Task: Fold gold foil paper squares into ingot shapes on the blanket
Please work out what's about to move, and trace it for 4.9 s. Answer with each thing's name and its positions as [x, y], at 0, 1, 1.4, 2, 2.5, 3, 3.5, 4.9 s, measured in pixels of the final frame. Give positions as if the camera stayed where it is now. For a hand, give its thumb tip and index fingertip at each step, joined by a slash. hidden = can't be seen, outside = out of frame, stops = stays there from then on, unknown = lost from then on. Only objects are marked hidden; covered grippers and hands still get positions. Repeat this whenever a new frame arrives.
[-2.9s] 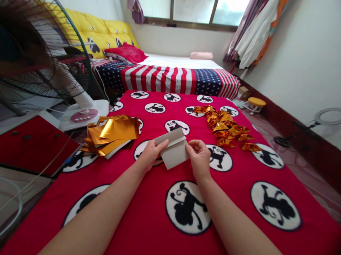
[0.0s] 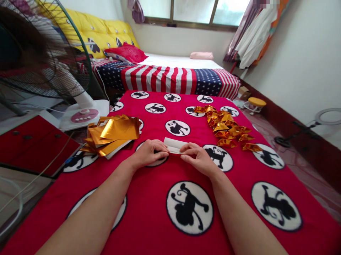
left hand: [169, 154]/[172, 155] [169, 153]/[167, 154] [166, 151]/[164, 154] [165, 152]/[162, 154] [164, 151]/[161, 154] [164, 151]/[161, 154] [164, 150]/[161, 154] [170, 155]/[168, 155]
right hand: [181, 155]/[181, 159] [185, 153]/[188, 157] [186, 154]/[188, 157] [188, 152]/[189, 156] [189, 152]/[190, 156] [190, 152]/[190, 155] [191, 152]/[190, 155] [181, 155]/[185, 153]

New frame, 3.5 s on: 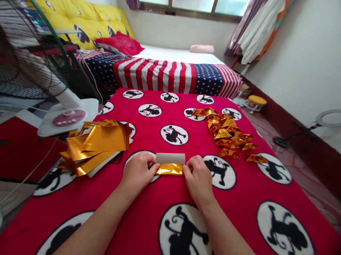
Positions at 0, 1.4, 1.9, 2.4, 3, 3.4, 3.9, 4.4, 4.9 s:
gold foil paper sheet with white back: [170, 164] [172, 164] [170, 165] [170, 171] [169, 165] [169, 165] [165, 167] [170, 164] [170, 169]
left hand: [158, 164]/[154, 168] [164, 170]/[163, 169] [163, 170]/[162, 167] unknown
right hand: [188, 165]/[187, 171] [177, 169]/[182, 167] [187, 169]/[179, 163] [118, 218]/[149, 165] [159, 203]/[177, 168] [165, 198]/[177, 168] [178, 182]/[172, 165] [184, 180]/[175, 167] [183, 179]/[172, 171]

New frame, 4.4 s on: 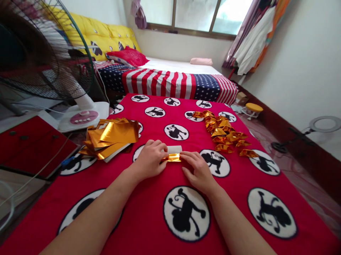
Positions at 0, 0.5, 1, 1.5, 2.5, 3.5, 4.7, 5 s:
gold foil paper sheet with white back: [173, 154] [173, 157] [174, 161] [174, 159] stops
left hand: [168, 159]/[169, 158] [161, 153]/[168, 157] [169, 167]/[174, 170] [170, 168]/[171, 172] [171, 167]/[171, 169] [173, 165]/[170, 167] stops
right hand: [184, 167]/[178, 156] [184, 167]/[175, 158] [183, 167]/[175, 165] [181, 171]/[178, 170] [181, 173]/[179, 173] [178, 171]/[180, 174] [178, 171]/[176, 171] [179, 172]/[177, 172]

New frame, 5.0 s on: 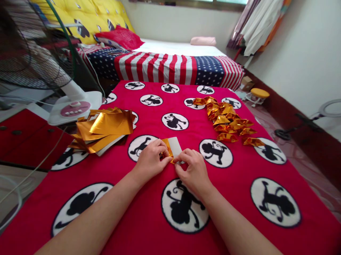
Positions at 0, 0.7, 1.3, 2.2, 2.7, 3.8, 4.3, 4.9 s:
left hand: [170, 157]/[167, 159] [167, 155]/[170, 158] [166, 155]/[171, 158] [170, 152]/[174, 155] stops
right hand: [177, 163]/[175, 164] [174, 164]/[175, 167] [177, 162]/[174, 163] [187, 161]/[181, 152] [185, 157]/[179, 157] [177, 153]/[179, 155] stops

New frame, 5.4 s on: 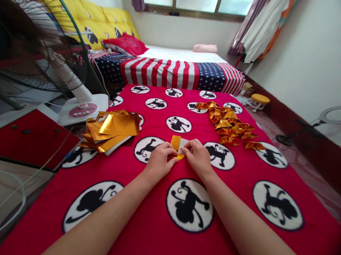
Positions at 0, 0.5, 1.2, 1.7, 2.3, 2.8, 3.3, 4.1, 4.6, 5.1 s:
gold foil paper sheet with white back: [178, 147] [180, 148] [179, 146] [179, 147] [175, 155] [170, 154] [169, 153] [171, 153] stops
left hand: [178, 158]/[179, 157] [178, 158]/[179, 158] [174, 158]/[178, 157] [170, 150]/[178, 151] [173, 153]/[175, 153] [164, 154]/[168, 156] [161, 157]/[168, 159] [160, 160]/[171, 158] [169, 162]/[176, 163] [169, 161]/[173, 159]
right hand: [182, 149]/[185, 151] [190, 148]/[190, 149] [179, 159]/[175, 160] [176, 159]/[174, 161] [184, 159]/[180, 160] [182, 152]/[179, 156] [180, 155]/[175, 156] [181, 154]/[176, 152] [183, 154]/[175, 152] [179, 158]/[174, 156]

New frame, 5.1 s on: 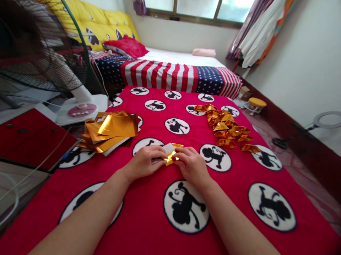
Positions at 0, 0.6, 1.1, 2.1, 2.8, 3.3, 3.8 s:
left hand: [167, 162]/[170, 160] [167, 159]/[170, 159] [166, 160]/[167, 160] [167, 155]/[166, 157] stops

